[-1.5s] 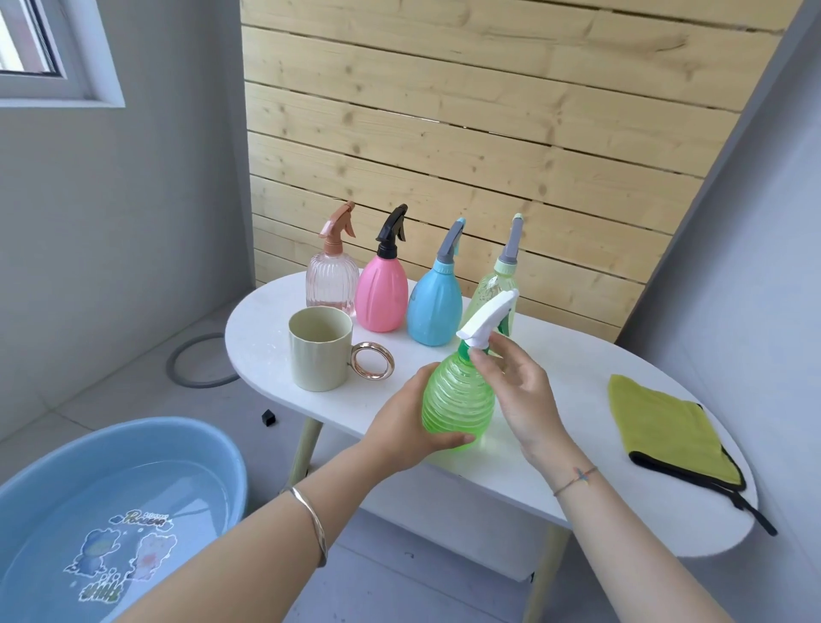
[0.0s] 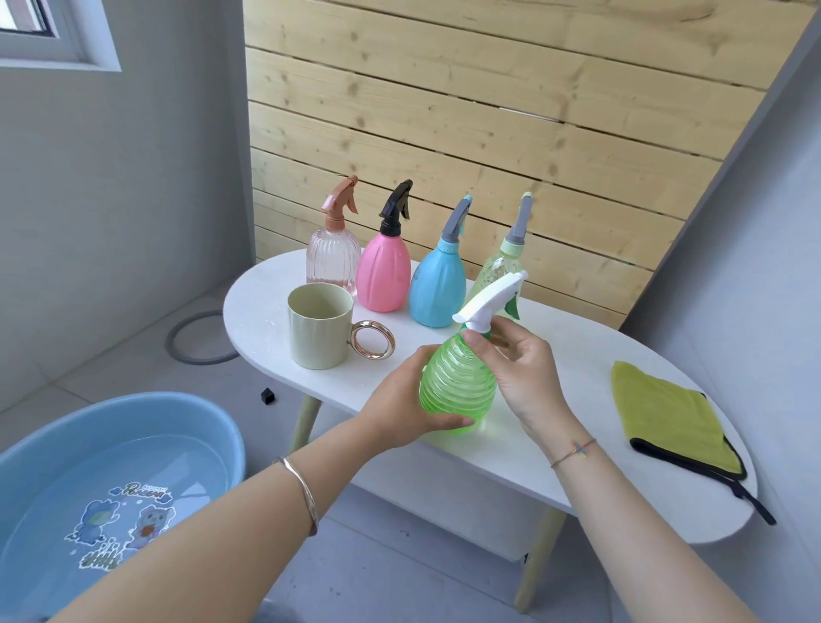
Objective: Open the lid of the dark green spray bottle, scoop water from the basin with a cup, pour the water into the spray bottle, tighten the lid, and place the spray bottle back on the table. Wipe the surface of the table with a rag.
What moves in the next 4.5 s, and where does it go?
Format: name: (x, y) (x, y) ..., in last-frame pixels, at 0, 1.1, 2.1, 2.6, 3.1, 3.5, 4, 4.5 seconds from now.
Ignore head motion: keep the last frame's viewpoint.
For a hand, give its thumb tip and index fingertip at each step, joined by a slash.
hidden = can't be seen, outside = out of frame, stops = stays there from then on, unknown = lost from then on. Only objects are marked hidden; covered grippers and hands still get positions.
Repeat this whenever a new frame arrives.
green ribbed spray bottle with white trigger: (460, 371) (462, 375) (545, 317) stops
yellow-green rag with black trim: (675, 423) (675, 423) (675, 423) (675, 423) (682, 412) (666, 459) (537, 398) (511, 384)
left hand: (475, 423)/(449, 353) (489, 419)/(459, 354) (514, 271)/(484, 256) (510, 274)/(482, 257) (586, 389)/(573, 351) (581, 446)/(584, 413) (443, 362)/(438, 353) (385, 329)/(397, 335)
right hand: (465, 332)/(463, 317) (459, 335)/(473, 317) (550, 283)/(558, 268) (550, 290)/(564, 269) (642, 411)/(643, 384) (606, 452)/(609, 413) (487, 395)/(501, 364) (465, 383)/(477, 349)

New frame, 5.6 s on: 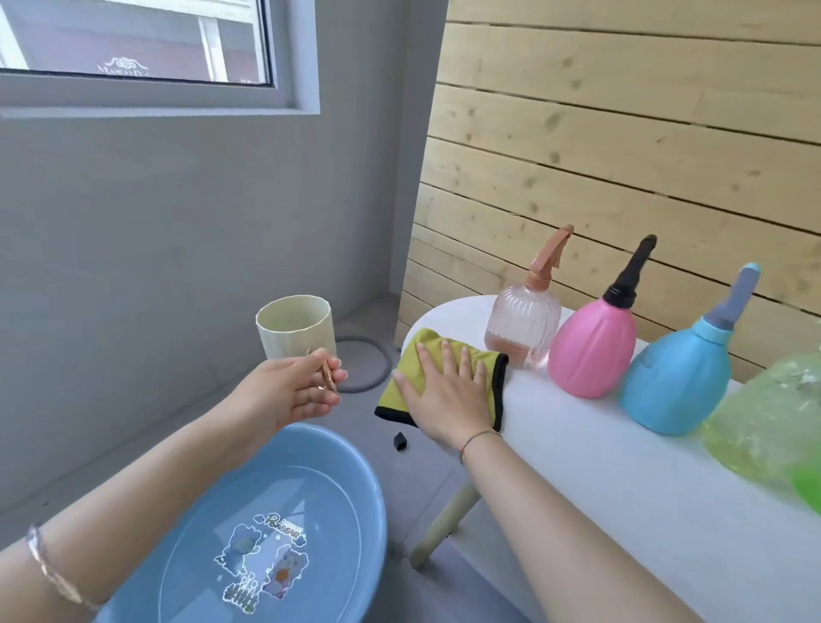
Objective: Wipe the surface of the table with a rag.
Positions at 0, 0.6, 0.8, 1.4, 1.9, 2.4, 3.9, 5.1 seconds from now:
green ribbed spray bottle with white trigger: (809, 480) (809, 480) (809, 480) (809, 480) (809, 480) outside outside outside
yellow-green rag with black trim: (443, 383) (473, 400) (571, 459) (757, 567) outside outside outside outside
pale green mug with gold ring handle: (298, 334) (355, 313) (415, 327) (489, 373) (479, 366) stops
left hand: (329, 348)/(341, 366) (387, 327)/(402, 344) (456, 344)/(469, 362) (559, 396)/(572, 412) outside/(798, 444) outside outside outside/(814, 358)
right hand: (398, 371)/(421, 340) (434, 393)/(443, 355) (523, 452)/(514, 398) (653, 524)/(656, 465) outside/(759, 525) outside outside outside/(791, 605)

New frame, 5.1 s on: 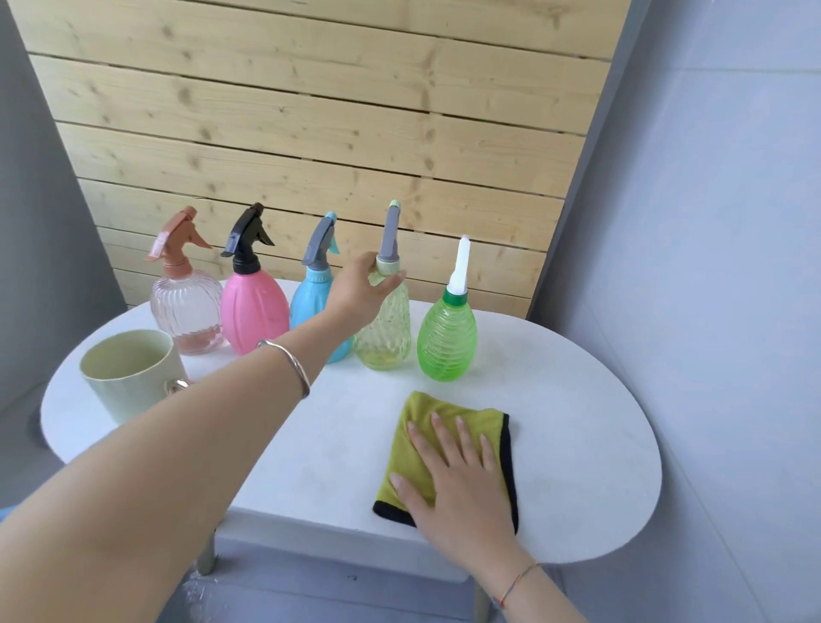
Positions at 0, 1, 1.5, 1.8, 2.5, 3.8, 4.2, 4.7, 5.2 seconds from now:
yellow-green rag with black trim: (449, 462) (377, 373) (436, 433) (438, 432) (437, 433) (305, 421) (311, 378) (312, 371) (362, 446)
pale green clear spray bottle with gray trigger: (384, 316) (307, 315) (370, 308) (381, 311) (389, 322) stops
blue spray bottle with gray trigger: (318, 313) (318, 313) (318, 313) (318, 313) (318, 313) (311, 305) (246, 282) (242, 281) (300, 305)
left hand: (403, 268)/(386, 274) (323, 254)/(317, 254) (388, 257)/(381, 254) (398, 266)/(382, 270) (387, 280)/(374, 270) (310, 244)/(314, 248) (243, 193)/(251, 213) (233, 198)/(242, 212) (299, 235)/(304, 240)
right hand: (398, 463)/(413, 448) (353, 362)/(378, 339) (406, 443)/(411, 391) (405, 441)/(412, 392) (405, 449)/(407, 394) (263, 435)/(294, 410) (288, 366)/(319, 342) (282, 362)/(307, 336) (323, 463)/(339, 429)

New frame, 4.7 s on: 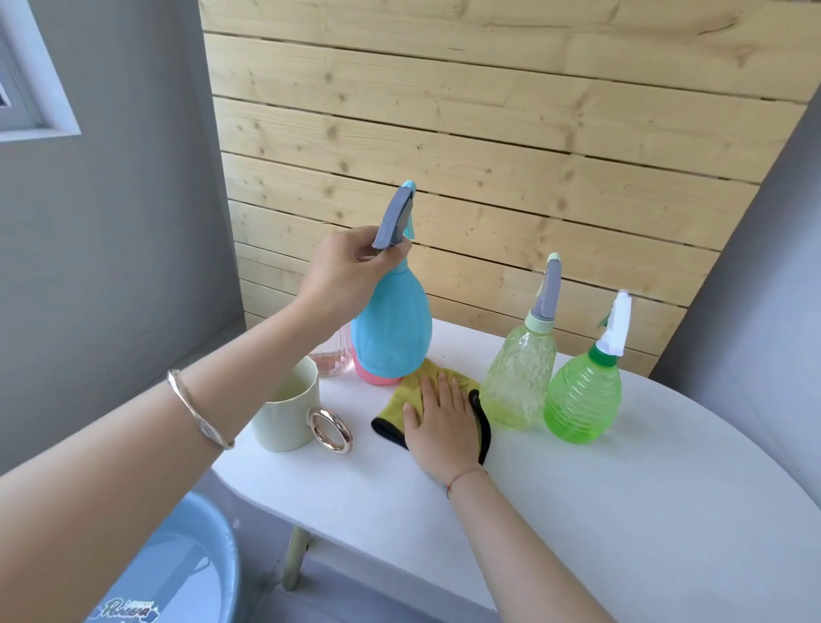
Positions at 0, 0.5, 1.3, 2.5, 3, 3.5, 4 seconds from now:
yellow-green rag with black trim: (432, 411) (485, 505) (491, 503) (331, 436) (322, 483) (374, 486) (377, 455)
pale green mug with gold ring handle: (285, 407) (285, 407) (285, 407) (192, 347) (212, 361) (225, 381) (228, 378)
blue spray bottle with gray trigger: (393, 319) (439, 346) (452, 371) stops
left hand: (404, 239)/(406, 253) (453, 278)/(456, 282) (477, 338)/(454, 306) (233, 345)/(186, 276) (244, 358)/(202, 297) (263, 382)/(221, 319) (400, 291)/(390, 289)
right hand: (409, 399)/(426, 372) (447, 517)/(457, 478) (453, 510)/(463, 472) (282, 444)/(308, 392) (269, 506)/(272, 457) (332, 481)/(342, 445) (348, 449)/(362, 430)

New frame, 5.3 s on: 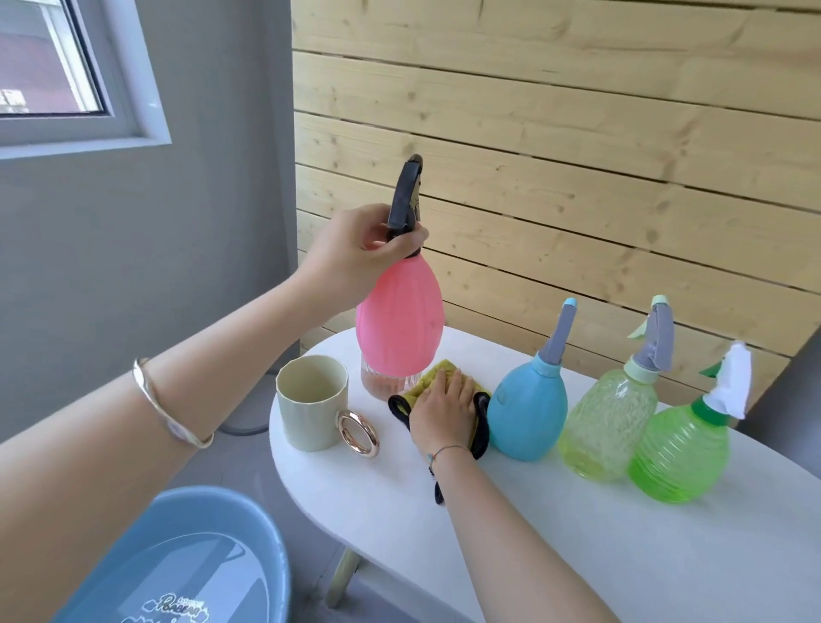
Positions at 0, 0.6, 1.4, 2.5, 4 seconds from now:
yellow-green rag with black trim: (440, 405) (499, 539) (510, 547) (400, 484) outside
pink spray bottle with black trigger: (400, 312) (448, 347) (460, 387) stops
left hand: (421, 229)/(420, 237) (466, 276)/(466, 281) (482, 333)/(480, 331) (365, 405)/(379, 404) outside/(818, 535)
right hand: (433, 388)/(447, 364) (455, 542)/(451, 496) (463, 547)/(460, 496) (354, 481)/(368, 428) outside

